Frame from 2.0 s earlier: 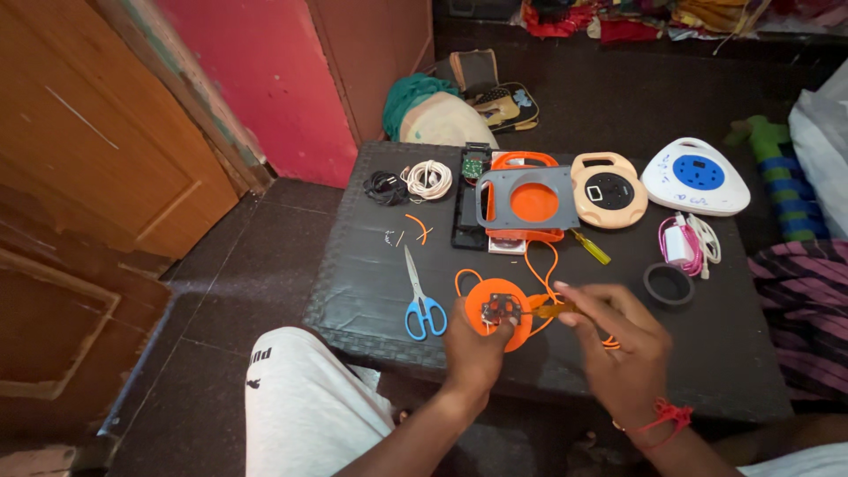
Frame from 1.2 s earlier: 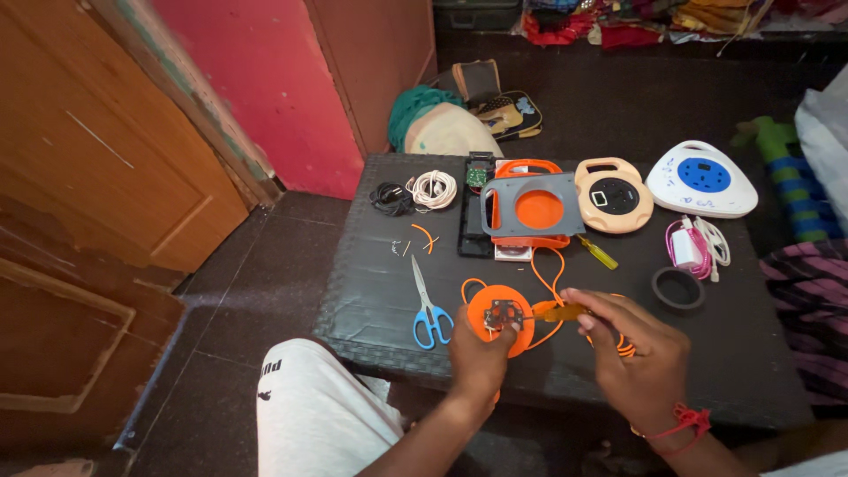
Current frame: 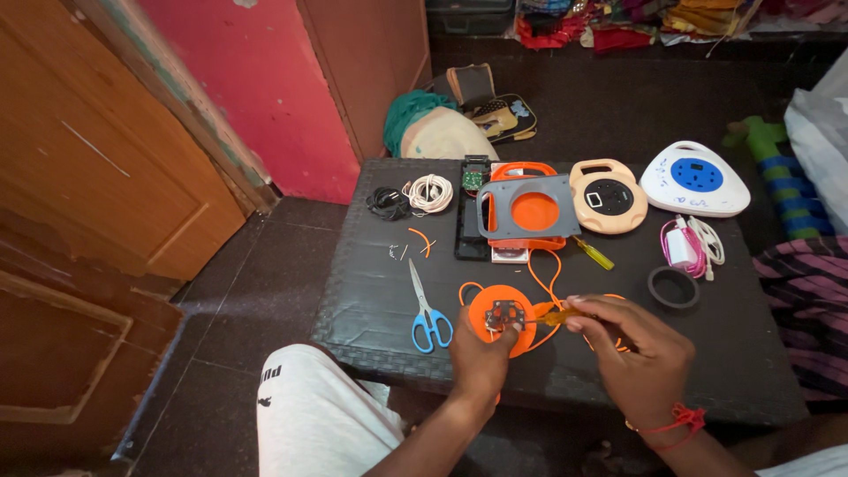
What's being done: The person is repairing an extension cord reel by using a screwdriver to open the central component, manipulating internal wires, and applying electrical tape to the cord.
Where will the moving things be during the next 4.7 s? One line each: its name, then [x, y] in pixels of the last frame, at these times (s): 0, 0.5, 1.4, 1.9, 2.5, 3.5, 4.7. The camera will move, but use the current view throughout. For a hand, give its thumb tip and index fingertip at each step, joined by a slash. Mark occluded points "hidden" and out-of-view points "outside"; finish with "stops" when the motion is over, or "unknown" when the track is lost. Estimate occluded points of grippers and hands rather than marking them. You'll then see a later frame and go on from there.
round orange socket plate: [502, 319] [504, 319] [504, 322] [508, 316] [492, 294] [493, 296] [518, 301]
amber-handled screwdriver: [558, 318] [559, 316] [559, 315] [614, 307] hidden [585, 315] [585, 315]
orange electrical cord: [550, 293] [550, 293] [550, 293] [550, 293] [515, 350] [486, 351] [552, 344]
left hand: [518, 324]/[501, 305] [519, 324]/[502, 306] [520, 326]/[503, 307] [512, 322]/[509, 309] [458, 307]/[478, 290] [473, 301]/[488, 291] [534, 342]/[517, 296]
right hand: [573, 315]/[576, 297] [576, 313]/[580, 295] [587, 318]/[574, 291] [614, 312]/[602, 295] [541, 324]/[538, 314] [516, 334]/[507, 336] [545, 316]/[533, 308]

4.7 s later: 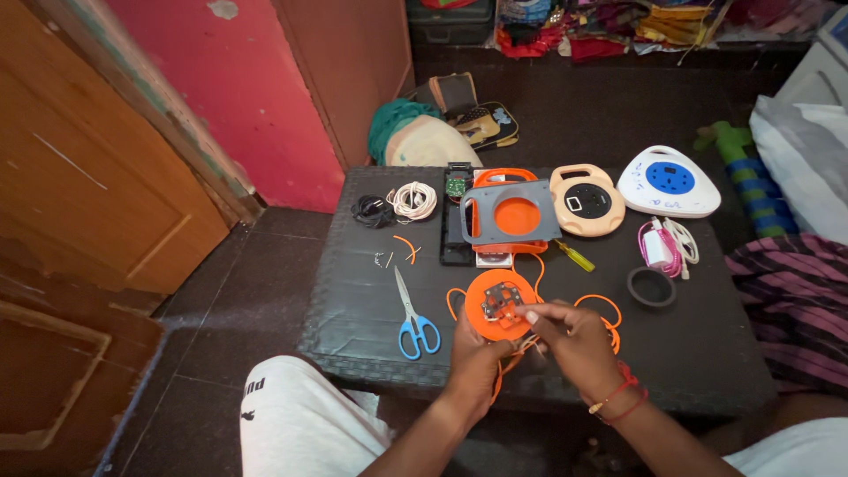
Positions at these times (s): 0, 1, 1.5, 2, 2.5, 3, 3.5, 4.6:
round orange socket plate: [501, 303] [501, 325] [506, 327] [505, 327] [495, 326] stops
left hand: [517, 343]/[499, 298] [502, 313]/[499, 309] [516, 323]/[506, 307] [514, 325]/[504, 310] [503, 321]/[493, 307] stops
right hand: [527, 318]/[516, 310] [537, 313]/[536, 314] [537, 312]/[537, 312] [538, 313]/[541, 310] [529, 326]/[527, 320] [521, 337]/[516, 327] [521, 327]/[520, 317] [532, 325]/[534, 321]

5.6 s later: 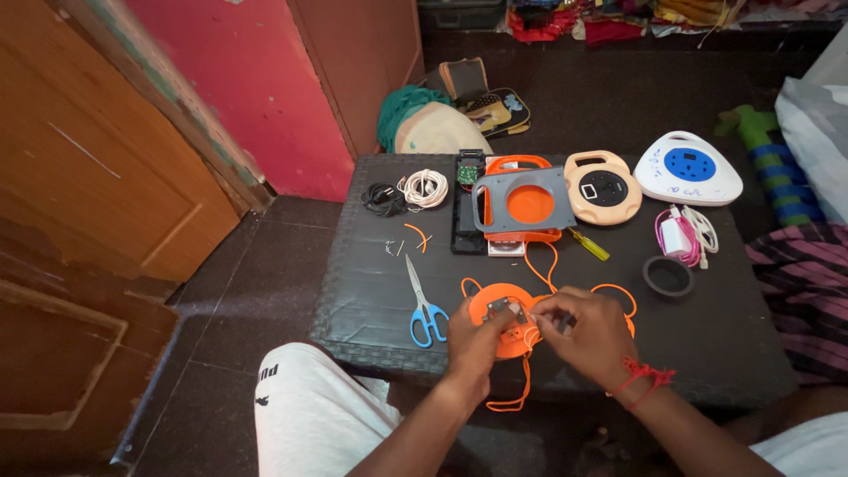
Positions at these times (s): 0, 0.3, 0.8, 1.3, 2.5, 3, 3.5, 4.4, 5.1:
amber-handled screwdriver: hidden hidden hidden [572, 302] [566, 286] [565, 286] [559, 295] stops
orange electrical cord: [531, 338] [531, 336] [569, 318] stops
left hand: [514, 306]/[507, 298] [515, 310]/[504, 296] [513, 312]/[502, 295] [505, 311]/[496, 295] [525, 322]/[513, 304] [523, 321]/[514, 305] [523, 320]/[512, 303] [519, 318]/[508, 302] [523, 326]/[515, 308]
right hand: [541, 317]/[537, 311] [540, 316]/[538, 311] [548, 304]/[543, 293] [580, 314]/[579, 298] [573, 288]/[578, 255] [571, 287]/[578, 255] [562, 295]/[576, 269] [566, 295]/[575, 273] [557, 298]/[555, 264]

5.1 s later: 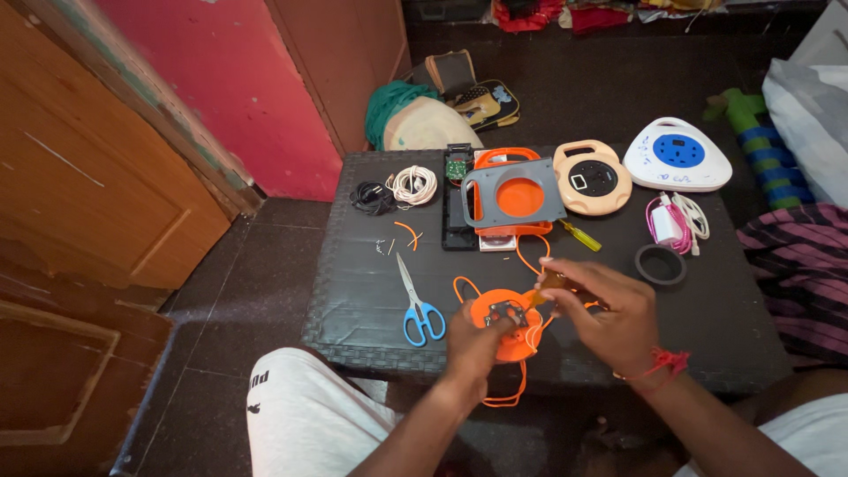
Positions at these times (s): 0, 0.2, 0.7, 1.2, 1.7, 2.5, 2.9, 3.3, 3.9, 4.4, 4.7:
right hand: [548, 291]/[544, 258] [534, 296]/[536, 255] [547, 285]/[540, 253] [550, 292]/[549, 248] [562, 282]/[555, 253] [555, 283]/[556, 255] [556, 285]/[555, 256] [550, 288]/[554, 260] [544, 295]/[550, 253] [524, 306]/[532, 279] [530, 297]/[541, 274]

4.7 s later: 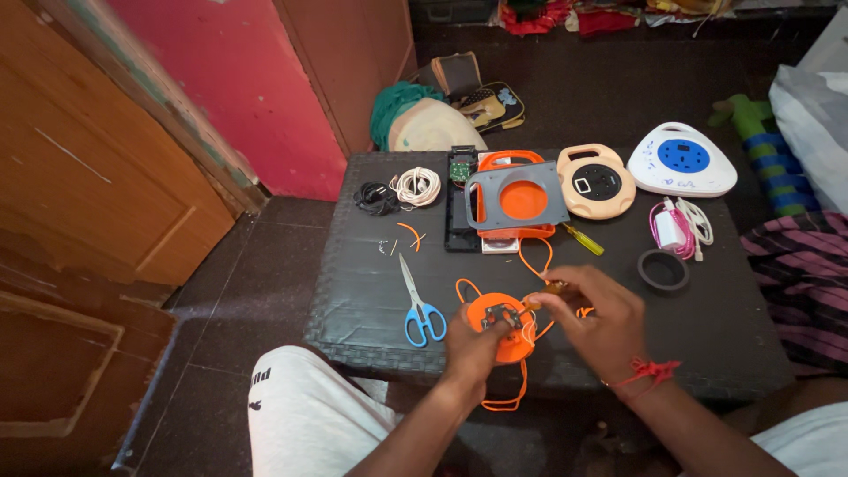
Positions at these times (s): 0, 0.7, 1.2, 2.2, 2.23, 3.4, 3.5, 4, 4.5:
round orange socket plate: [501, 325] [500, 324] [495, 323] [483, 305] [483, 305] [508, 300] [512, 301] [521, 299] [514, 302]
amber-handled screwdriver: [546, 293] [543, 293] [535, 295] [545, 299] [546, 299] [637, 310] [634, 308] [652, 320] [652, 320]
orange electrical cord: [546, 327] [546, 327] [546, 327] [546, 327] [546, 327] [546, 327] [546, 327] [567, 311] [568, 310]
left hand: [511, 322]/[500, 305] [511, 320]/[501, 304] [504, 320]/[494, 304] [495, 308]/[478, 294] [494, 308]/[477, 293] [492, 314]/[495, 287] [496, 314]/[499, 288] [516, 315]/[512, 287] [510, 308]/[500, 288]
right hand: [535, 298]/[546, 275] [538, 301]/[545, 259] [536, 298]/[541, 267] [549, 288]/[564, 290] [550, 286]/[564, 288] [636, 309]/[641, 308] [621, 298]/[629, 293] [567, 308]/[556, 315] [563, 294]/[556, 293]

